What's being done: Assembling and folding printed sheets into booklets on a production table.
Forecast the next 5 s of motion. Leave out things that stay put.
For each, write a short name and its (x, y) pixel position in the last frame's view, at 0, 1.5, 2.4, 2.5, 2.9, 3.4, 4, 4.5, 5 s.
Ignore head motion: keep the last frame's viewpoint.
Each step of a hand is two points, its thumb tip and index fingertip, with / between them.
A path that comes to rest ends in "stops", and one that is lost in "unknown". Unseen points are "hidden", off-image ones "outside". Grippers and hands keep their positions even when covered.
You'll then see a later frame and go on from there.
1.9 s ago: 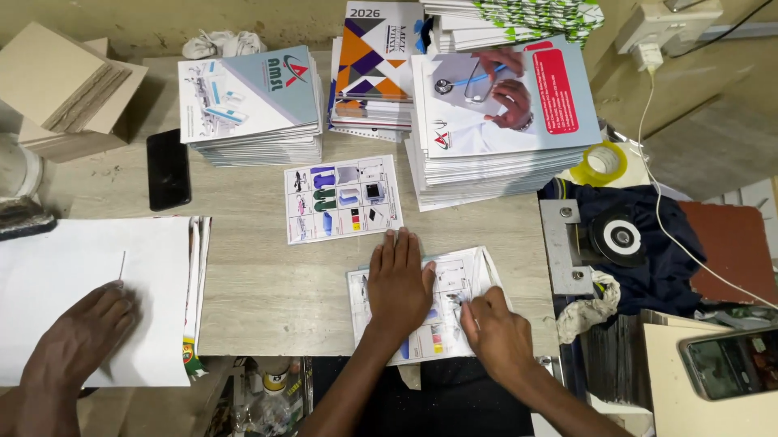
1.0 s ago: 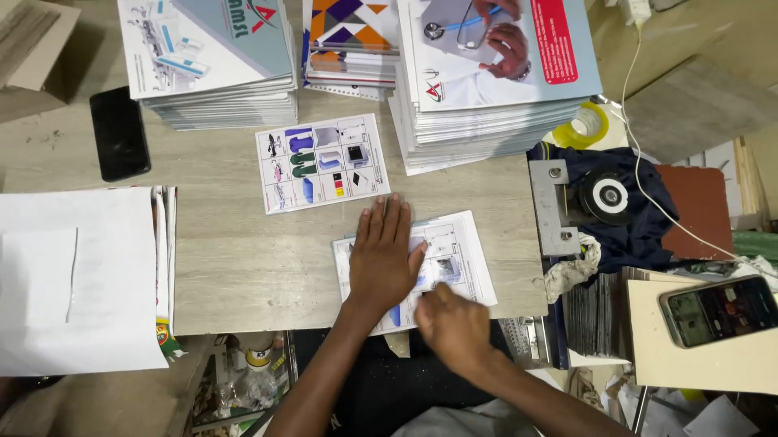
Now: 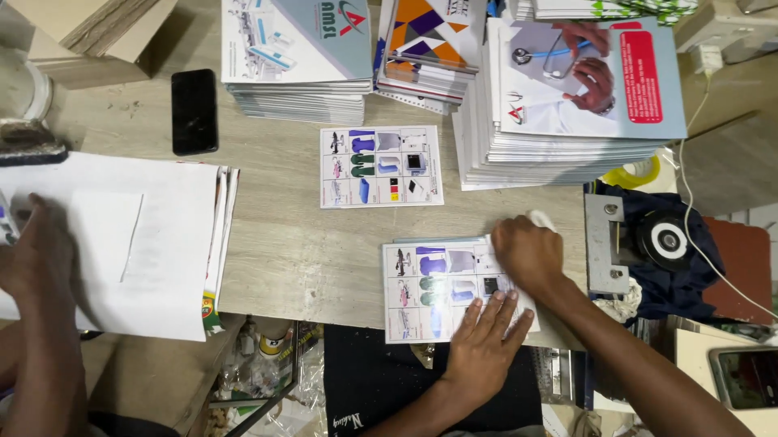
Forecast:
white wiping cloth: (535, 222) (460, 328) (385, 294) (385, 326) (446, 324) (533, 339) (476, 288) (503, 304) (567, 272)
AMSL cover board with product-grid lining: (457, 289) (465, 302) (465, 306) (465, 303) (466, 305) (466, 303) (467, 303) (465, 300) (469, 307)
left hand: (511, 340)/(530, 314) (377, 261)/(361, 242) (412, 348)/(415, 380) (412, 347)/(414, 379) (405, 343)/(417, 373) (406, 344)/(416, 377) (406, 346)/(414, 379) (408, 344)/(416, 377) (414, 346)/(420, 355)
right hand: (505, 225)/(508, 251) (450, 334)/(466, 307) (418, 297)/(388, 300) (412, 325)/(386, 341) (455, 357)/(444, 337) (542, 358)/(538, 348) (498, 288)/(484, 267) (515, 312)/(496, 291) (580, 279)/(609, 239)

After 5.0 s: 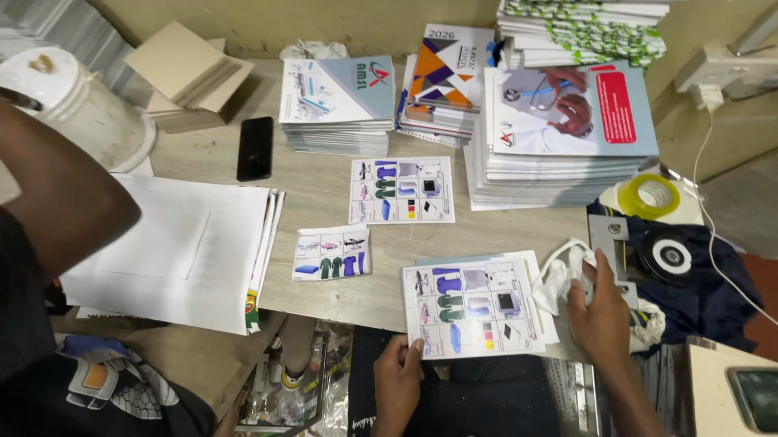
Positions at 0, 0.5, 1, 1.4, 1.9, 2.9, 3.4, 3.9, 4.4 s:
white wiping cloth: (560, 277) (579, 264) stops
AMSL cover board with product-grid lining: (472, 308) (482, 307) (474, 316) (428, 193) (400, 190) stops
printed product-grid sheet: (332, 252) (332, 252) (332, 252) (330, 254) (324, 250) (413, 334) (413, 335) (487, 313) (484, 303)
left hand: (420, 341)/(426, 351) (423, 343)/(419, 324) (403, 345)/(407, 327) (362, 280)/(346, 247) (326, 272)/(326, 256) (405, 306)/(424, 285) (389, 312)/(390, 312) (420, 268)/(423, 272) (417, 265)/(421, 268)
right hand: (575, 284)/(602, 249) (532, 306)/(541, 287) (525, 282)/(533, 269) (474, 215)/(474, 239) (472, 213)/(452, 184) (428, 295)/(428, 295) (461, 325)/(463, 325) (545, 271)/(551, 275) (532, 260)/(536, 271)

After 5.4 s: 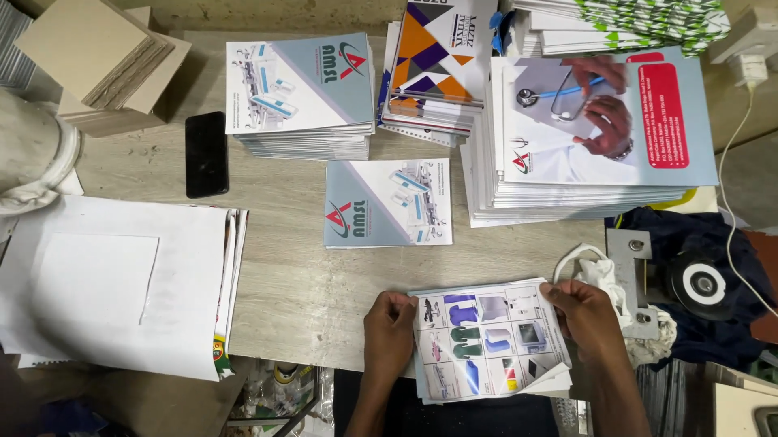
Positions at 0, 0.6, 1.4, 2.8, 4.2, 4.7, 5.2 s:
white wiping cloth: (599, 277) (599, 277) (599, 277) (599, 277) (599, 277) (576, 282) (407, 328)
printed product-grid sheet: (489, 341) (486, 339) (487, 337) (485, 335) (492, 346) (503, 349) (495, 343)
left hand: (412, 299)/(414, 310) (423, 301)/(422, 297) (419, 299)/(417, 304) (418, 299)/(418, 304) (444, 356)/(403, 317) (544, 401)/(492, 341) (502, 388)/(511, 364)
right hand: (543, 286)/(561, 309) (544, 287)/(556, 307) (542, 286)/(555, 308) (544, 281)/(554, 306) (563, 389)/(587, 401) (571, 295)/(586, 301) (401, 322)/(421, 339)

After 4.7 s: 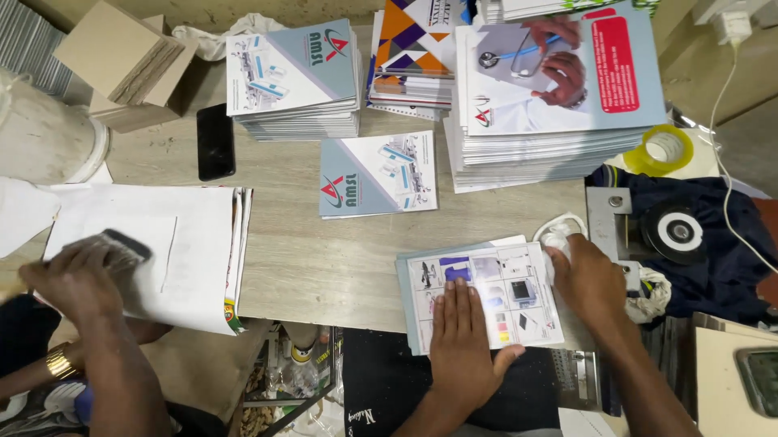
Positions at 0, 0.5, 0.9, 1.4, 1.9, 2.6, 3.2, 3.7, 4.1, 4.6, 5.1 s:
white wiping cloth: (559, 240) (400, 289) (503, 257) (405, 275) (419, 335) (409, 372) (545, 267) (403, 278) (546, 258) (469, 330) (545, 247)
left hand: (524, 346)/(471, 290) (484, 335)/(491, 312) (486, 343)/(492, 313) (488, 354)/(484, 349) (409, 237)/(425, 228) (466, 272)/(469, 245) (546, 362)/(538, 308) (542, 360)/(551, 319) (473, 284)/(458, 246) (452, 270)/(434, 241) (413, 275)/(405, 254)
right hand: (549, 248)/(566, 256) (391, 280)/(410, 295) (490, 241)/(504, 271) (392, 261)/(409, 280) (416, 318)/(431, 330) (415, 353)/(424, 359) (546, 261)/(552, 298) (397, 278)/(420, 297) (546, 261)/(553, 287) (459, 329)/(473, 330) (548, 241)/(549, 238)

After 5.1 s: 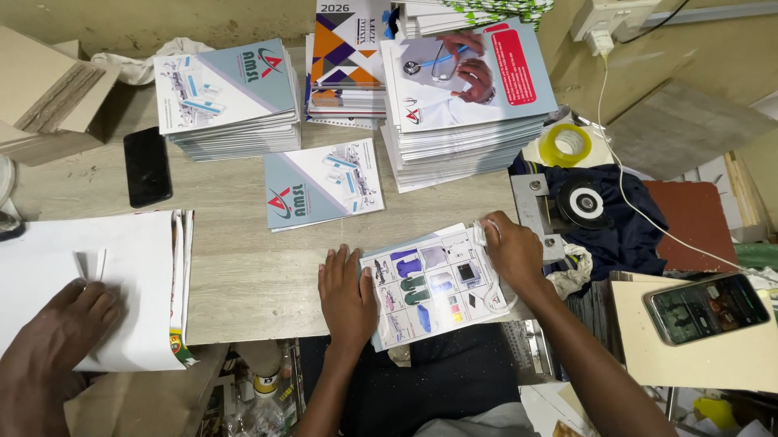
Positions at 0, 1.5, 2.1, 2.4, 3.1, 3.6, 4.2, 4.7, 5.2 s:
white wiping cloth: (484, 233) (540, 266) (499, 303) (519, 251) (440, 231) (468, 270) (417, 222) (473, 298) (360, 376)
printed product-grid sheet: (434, 288) hidden (419, 314) (410, 295) (401, 292) (397, 288) (402, 288) stops
AMSL cover board with brown cardboard inside: (434, 288) (434, 288) (419, 311) (410, 295) (401, 292) (397, 288) (402, 288) stops
left hand: (367, 270)/(358, 253) (375, 342)/(347, 327) (358, 328)/(355, 321) (360, 292)/(355, 292) (355, 277)/(351, 275) (351, 276)/(350, 273) (350, 274)/(346, 268) (354, 276)/(345, 289) (352, 277)/(340, 293)
right hand: (484, 224)/(485, 223) (539, 290)/(534, 281) (508, 273)/(491, 266) (525, 237)/(535, 219) (432, 241)/(435, 260) (465, 280)/(463, 268) (414, 233)/(412, 234) (469, 280)/(480, 292) (353, 380)/(365, 380)

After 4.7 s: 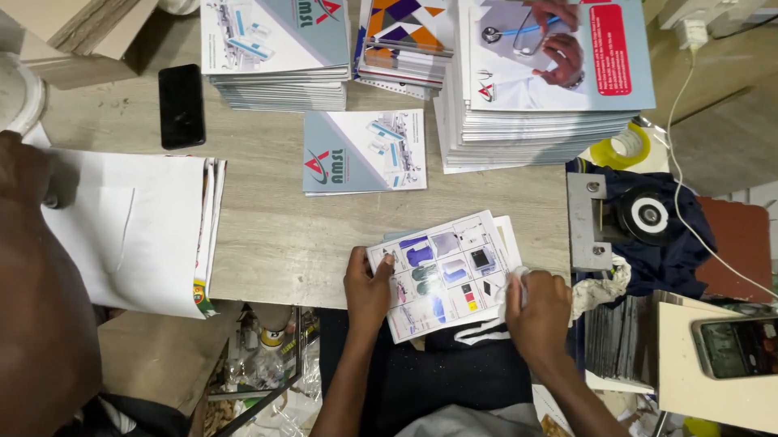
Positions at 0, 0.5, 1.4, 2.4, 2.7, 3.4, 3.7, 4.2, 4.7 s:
white wiping cloth: (513, 297) (387, 360) (466, 317) (495, 232) (560, 253) (551, 241) stops
printed product-grid sheet: (440, 276) (442, 279) (459, 272) (456, 275) (469, 269) (451, 272) (374, 195) (358, 171) (361, 153)
AMSL cover board with brown cardboard inside: (440, 276) (442, 279) (459, 272) (456, 275) (469, 269) (451, 272) (374, 195) (358, 171) (361, 149)
left hand: (390, 256)/(379, 268) (389, 257)/(375, 272) (467, 350)/(477, 338) (493, 342)/(495, 304) (429, 279)/(401, 241) (405, 279)/(366, 243) (332, 192)/(275, 151) (316, 146)/(314, 137) (312, 158)/(282, 121)
right hand: (512, 278)/(522, 292) (380, 363)/(392, 365) (471, 272)/(462, 272) (438, 227)/(437, 225) (524, 197)/(532, 206) (496, 241)/(511, 204) (403, 188)/(440, 140) (395, 154)/(414, 127) (384, 153)/(418, 108)

